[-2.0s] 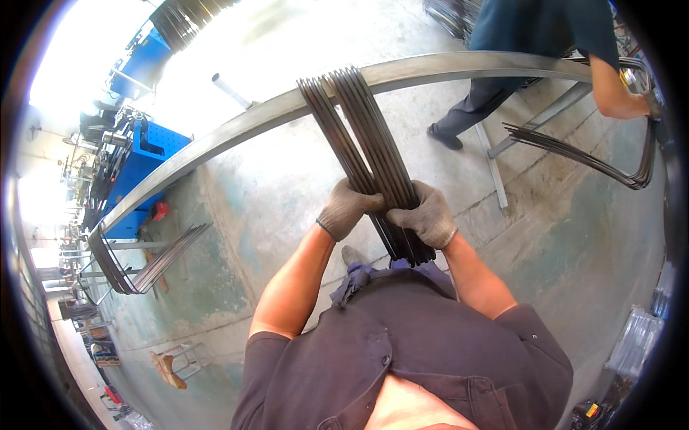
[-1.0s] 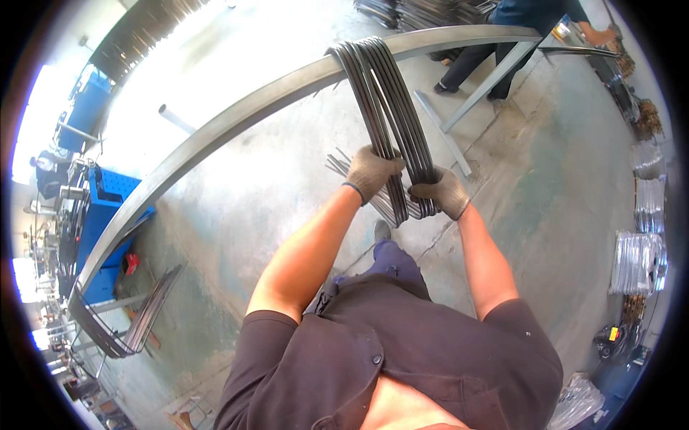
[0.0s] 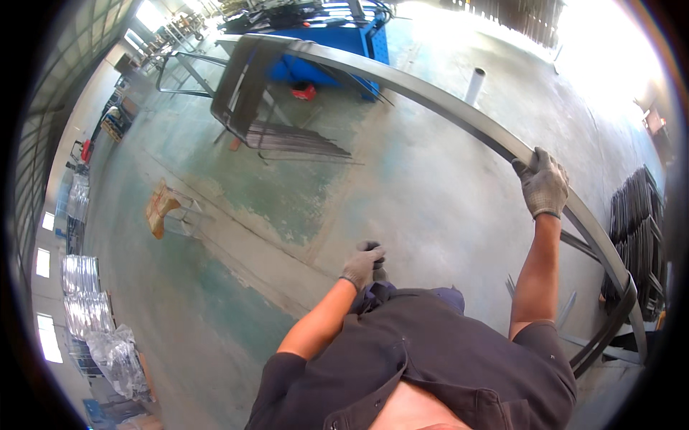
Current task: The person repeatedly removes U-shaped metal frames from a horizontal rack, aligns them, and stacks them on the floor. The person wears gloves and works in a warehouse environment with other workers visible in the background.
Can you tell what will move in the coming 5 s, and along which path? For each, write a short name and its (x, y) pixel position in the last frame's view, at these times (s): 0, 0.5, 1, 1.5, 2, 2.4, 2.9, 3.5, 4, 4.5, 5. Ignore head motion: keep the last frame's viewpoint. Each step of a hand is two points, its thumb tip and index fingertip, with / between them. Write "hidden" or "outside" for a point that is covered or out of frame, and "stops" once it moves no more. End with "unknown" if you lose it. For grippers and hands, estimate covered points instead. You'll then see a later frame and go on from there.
bundle of dark U-shaped metal frames: (254, 91) (254, 91) (263, 88) (272, 84) (282, 88) (297, 93) (296, 93) (291, 94) (291, 94) (300, 105) (345, 132)
left hand: (380, 247)/(378, 244) (285, 198)/(286, 197) (235, 148)/(236, 147) (248, 97)/(251, 92) (264, 77)/(263, 70) (282, 79)/(277, 60) (283, 71)/(279, 60) (297, 59)/(289, 54) (319, 62)/(317, 56) (344, 76)/(351, 67) (324, 120)/(336, 114)
right hand: (519, 160)/(538, 148) (311, 116)/(327, 104) (267, 76)/(279, 77) (282, 77)/(288, 81) (293, 79)/(302, 84) (314, 86)/(321, 92) (315, 86)/(321, 92) (315, 84)/(321, 91) (315, 86)/(325, 91) (348, 61)/(366, 51) (415, 85)/(429, 81)

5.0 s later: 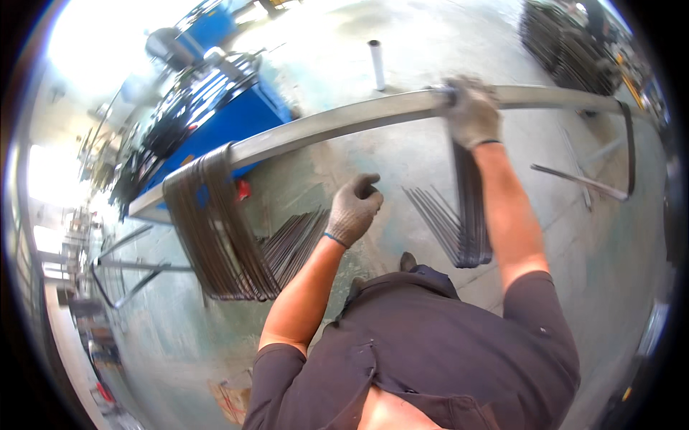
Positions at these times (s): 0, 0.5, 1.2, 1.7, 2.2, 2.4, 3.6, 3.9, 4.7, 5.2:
bundle of dark U-shaped metal frames: (469, 188) (537, 181) (522, 171) stops
bundle of dark U-shaped metal frames: (233, 220) (233, 220) (226, 229) (235, 228) (279, 219) (287, 220) (306, 214) (316, 211) (330, 209) (327, 227)
left hand: (380, 196)/(378, 179) (326, 215)/(319, 203) (240, 235)/(231, 224) (235, 238)/(226, 228) (232, 219)/(219, 207) (233, 195)/(214, 184) (233, 164)/(217, 162) (246, 151)/(234, 141) (307, 112)/(305, 104) (248, 146)/(247, 137)
right hand: (449, 93)/(452, 81) (520, 90)/(526, 79) (239, 200)/(248, 188) (245, 189)/(252, 185) (289, 172)/(297, 168) (294, 172)/(302, 167) (311, 170)/(317, 166) (311, 173)/(318, 169) (331, 169)/(341, 162) (291, 135)/(300, 111)

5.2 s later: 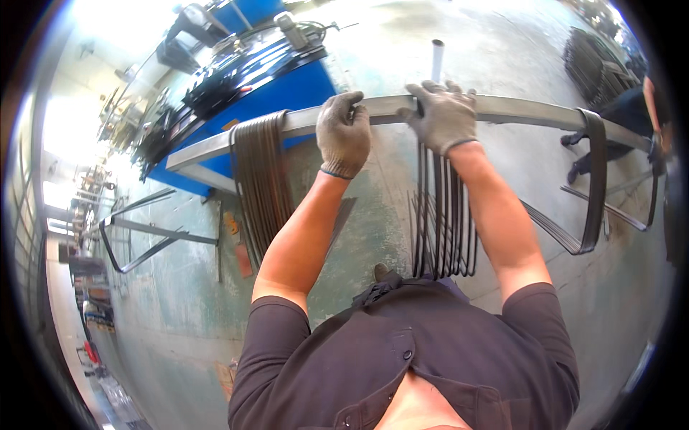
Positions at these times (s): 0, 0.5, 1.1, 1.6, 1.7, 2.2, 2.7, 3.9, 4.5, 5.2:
bundle of dark U-shaped metal frames: (441, 204) (461, 206) (471, 148) (471, 148) (471, 148) (471, 148) (471, 148) (471, 148) (471, 148) (476, 210)
bundle of dark U-shaped metal frames: (262, 183) (262, 183) (264, 204) (270, 206) (272, 204) (287, 205) (288, 204) (330, 207) (333, 199) (351, 201)
left hand: (356, 108)/(357, 99) (250, 175)/(243, 169) (260, 239)/(255, 233) (263, 244)/(259, 238) (263, 245)/(259, 239) (264, 245)/(260, 239) (267, 250)/(262, 245) (278, 219)/(273, 209) (326, 161)/(327, 161) (316, 100)/(291, 92)
right hand: (405, 108)/(412, 87) (425, 101)/(433, 80) (267, 125)/(273, 109) (275, 120)/(281, 106) (279, 119)/(285, 104) (325, 108)/(330, 97) (344, 102)/(345, 94) (291, 122)/(297, 99) (370, 103)/(375, 89) (438, 104)/(451, 82)

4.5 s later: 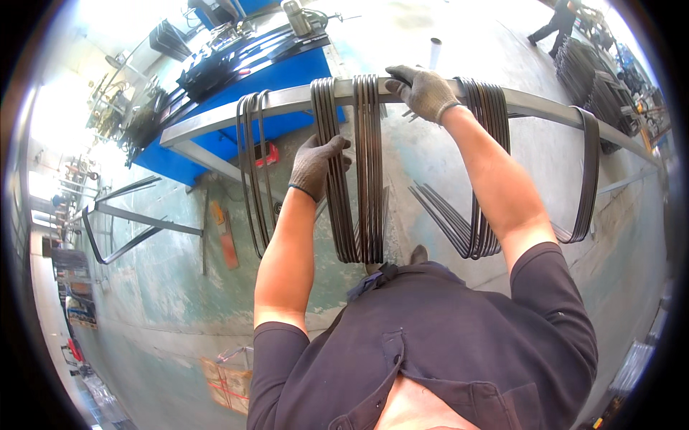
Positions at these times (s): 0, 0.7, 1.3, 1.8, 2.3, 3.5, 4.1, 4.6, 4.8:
bundle of dark U-shaped metal frames: (590, 177) (590, 177) (590, 177) (600, 169) (619, 173) (648, 181) (654, 182) stops
bundle of dark U-shaped metal frames: (493, 150) (487, 190) (536, 186) (573, 181) (602, 177) (643, 181) (651, 181) (651, 190) (651, 191)
bundle of dark U-shaped metal frames: (351, 172) (361, 177) (379, 189) (404, 192) (486, 185) (605, 187) (625, 192) (631, 191) (632, 194)
left hand: (339, 137)/(337, 138) (335, 76)/(308, 67) (380, 76)/(364, 71) (405, 76)/(395, 71) (476, 86)/(464, 81) (597, 120)/(591, 112) (617, 129)/(612, 124) (627, 133)/(623, 130) (628, 134)/(624, 131)
right hand: (388, 83)/(391, 72) (451, 90)/(463, 72) (502, 96)/(506, 85) (551, 108)/(553, 98) (589, 125)/(590, 116) (635, 147)/(635, 141) (644, 152)/(643, 146) stops

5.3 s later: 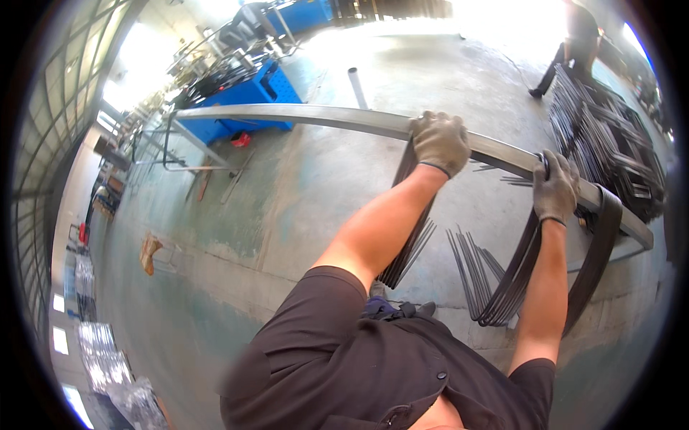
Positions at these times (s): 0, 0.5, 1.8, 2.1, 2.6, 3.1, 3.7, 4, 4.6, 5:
bundle of dark U-shaped metal frames: (521, 263) (524, 268) (514, 279) (538, 221) (534, 249) stops
left hand: (462, 130)/(456, 131) (465, 129)/(460, 131) (470, 134)/(465, 132) (459, 131)/(456, 119) (460, 136)/(458, 118) (471, 147)/(469, 127) (465, 149)/(465, 121) (462, 149)/(461, 122) (452, 143)/(458, 121) (453, 145)/(455, 120)
right hand: (543, 166)/(550, 155) (546, 167)/(553, 153) (543, 179)/(556, 162) (512, 233)/(537, 213) (400, 370)/(403, 373) (437, 351)/(434, 352) (431, 364)/(430, 365) (436, 356)/(434, 355) (428, 359)/(427, 363) (421, 355)/(421, 356)

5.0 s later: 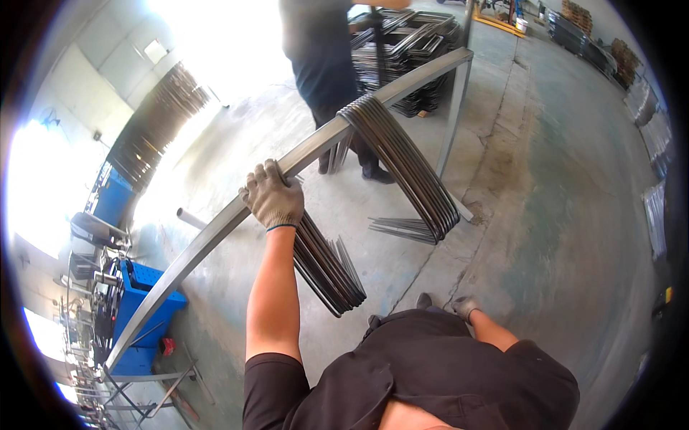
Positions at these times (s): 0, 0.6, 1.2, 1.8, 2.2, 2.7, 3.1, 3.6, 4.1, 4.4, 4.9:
bundle of dark U-shaped metal frames: (323, 263) (323, 262) (324, 262) (322, 260) (322, 261) (323, 261) (324, 261) (340, 260) (343, 257) (342, 262) (332, 266)
left hand: (288, 180)/(272, 164) (285, 179)/(269, 165) (284, 178)/(270, 165) (285, 180)/(267, 164) (285, 181)/(267, 163) (287, 179)/(269, 161) (284, 179)/(277, 168) (300, 173)/(277, 158) (302, 172)/(278, 156) (302, 175)/(277, 158) (290, 181)/(272, 166)
right hand: (453, 306)/(454, 307) (452, 307)/(454, 308) (452, 307)/(452, 308) (448, 309)/(452, 308) (453, 308)/(454, 309) (454, 308)/(455, 307) (457, 303)/(460, 304) (449, 288)/(452, 289) (445, 281)/(447, 282) (448, 283)/(451, 283) (452, 288)/(453, 288)

